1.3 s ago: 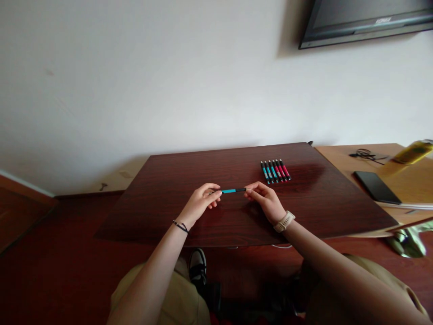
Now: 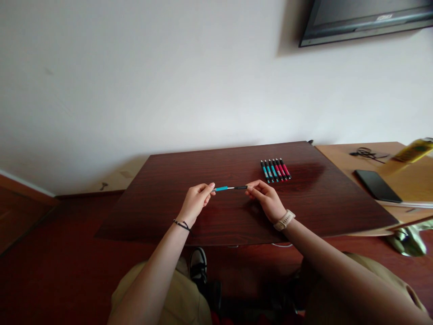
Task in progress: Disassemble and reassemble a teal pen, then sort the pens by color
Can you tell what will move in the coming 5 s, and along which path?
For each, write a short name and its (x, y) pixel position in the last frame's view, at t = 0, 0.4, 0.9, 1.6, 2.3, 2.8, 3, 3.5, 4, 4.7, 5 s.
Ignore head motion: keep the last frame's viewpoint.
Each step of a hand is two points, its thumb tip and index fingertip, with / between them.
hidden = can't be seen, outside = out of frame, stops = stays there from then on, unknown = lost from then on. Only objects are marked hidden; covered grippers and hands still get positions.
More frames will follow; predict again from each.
teal pen barrel: (221, 189) (221, 192) (229, 200) (219, 201) (222, 202) (218, 200) (218, 199) hidden hidden hidden hidden
black pen grip section: (241, 188) (241, 187) (238, 195) (251, 183) (247, 192) hidden hidden hidden hidden hidden hidden
white ink refill: (231, 188) (231, 189) (232, 191) (232, 192) (234, 195) (230, 193) (226, 193) (225, 189) (230, 190) (226, 198) (229, 195)
left hand: (216, 184)/(215, 195) (216, 187)/(214, 197) (233, 203)/(235, 208) (227, 198)/(227, 206) (229, 200)/(231, 206) (223, 197)/(225, 202) (220, 197)/(220, 202) (219, 196)/(218, 200) (225, 197)/(221, 202) (223, 207)/(220, 205) (226, 203)/(221, 205)
right hand: (249, 188)/(248, 189) (249, 188)/(249, 189) (244, 194)/(242, 192) (257, 183)/(258, 184) (243, 195)/(241, 194) (246, 190)/(247, 192) (243, 195)/(245, 197) (242, 194)/(243, 193) (236, 203)/(226, 192) (236, 200)/(226, 193) (235, 204)/(223, 198)

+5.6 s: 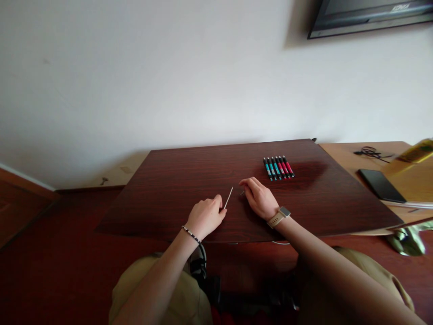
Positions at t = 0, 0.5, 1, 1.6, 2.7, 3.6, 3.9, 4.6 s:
white ink refill: (229, 198) (231, 193) (234, 187) (234, 187) (233, 183) stops
left hand: (224, 209)/(221, 207) (228, 204)/(225, 205) (232, 197)/(229, 198) (233, 197)/(230, 198) (250, 194)/(249, 200) (241, 185)/(239, 194) stops
right hand: (247, 189)/(239, 187) (241, 195)/(247, 191) (241, 190)/(241, 189) (242, 185)/(237, 189) (248, 178)/(243, 170) (250, 179)/(244, 171) (250, 180)/(243, 172) (248, 182)/(240, 174)

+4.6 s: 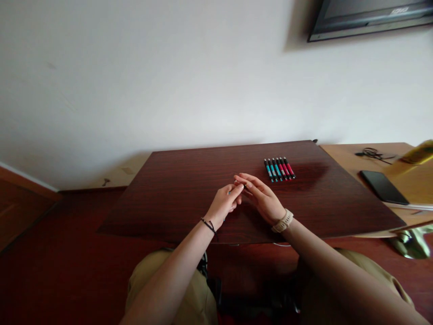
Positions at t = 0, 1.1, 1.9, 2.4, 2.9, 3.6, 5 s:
left hand: (243, 185)/(241, 196) (237, 183)/(239, 198) (236, 184)/(239, 196) (242, 188)/(242, 196) (238, 188)/(239, 197) (226, 194)/(225, 193) (224, 200)/(229, 202)
right hand: (249, 184)/(241, 176) (251, 188)/(249, 183) (254, 187)/(251, 179) (239, 200)/(239, 185) (244, 192)/(242, 179) (245, 194)/(243, 181) (241, 204)/(234, 198)

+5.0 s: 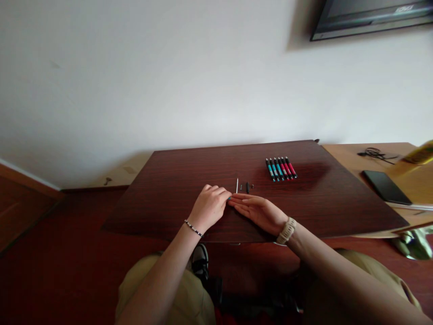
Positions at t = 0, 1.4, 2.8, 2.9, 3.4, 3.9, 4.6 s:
teal pen barrel: hidden (236, 198) (244, 197) (244, 196) (227, 186) stops
left hand: (227, 198)/(231, 200) (241, 202)/(241, 199) (250, 201)/(254, 196) (250, 199)/(254, 195) (228, 187)/(233, 185) (230, 188)/(233, 186) (232, 189)/(232, 186)
right hand: (244, 203)/(236, 196) (243, 197)/(244, 193) (252, 197)/(252, 195) (252, 196)/(252, 194) (252, 193)/(251, 190) (249, 195)/(247, 192) (245, 199)/(243, 196)

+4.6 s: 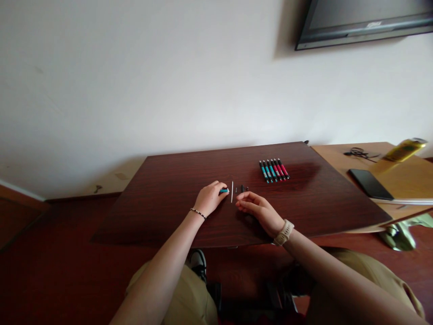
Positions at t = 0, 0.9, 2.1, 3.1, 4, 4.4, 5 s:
teal pen barrel: (223, 191) (224, 190) (225, 190) (238, 195) (237, 193) (234, 194) (233, 195)
left hand: (228, 193)/(228, 189) (227, 192)/(229, 188) (228, 191)/(229, 189) (231, 203)/(231, 200) (225, 192)/(223, 202) (221, 189)/(215, 203) (223, 189)/(219, 202)
right hand: (241, 202)/(239, 199) (241, 204)/(239, 201) (241, 203)/(239, 201) (248, 195)/(247, 193) (249, 192)/(248, 192) (245, 196)/(246, 195) (245, 196)/(245, 196)

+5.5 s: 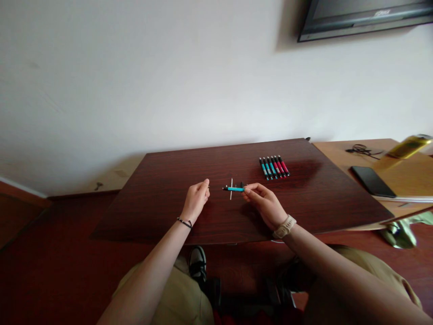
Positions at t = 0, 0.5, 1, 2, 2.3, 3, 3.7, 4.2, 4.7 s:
teal pen barrel: (234, 189) (236, 186) (236, 188) (234, 190) (231, 189) (212, 186) (217, 187) stops
left hand: (210, 180)/(205, 195) (205, 187)/(206, 187) (207, 188)/(211, 188) (226, 191)/(228, 189) (223, 189)/(225, 187) (213, 193)/(210, 193) (219, 195)/(213, 197) stops
right hand: (247, 190)/(247, 191) (249, 189)/(248, 189) (248, 190)/(247, 190) (245, 191)/(244, 191) (244, 192)/(241, 191) stops

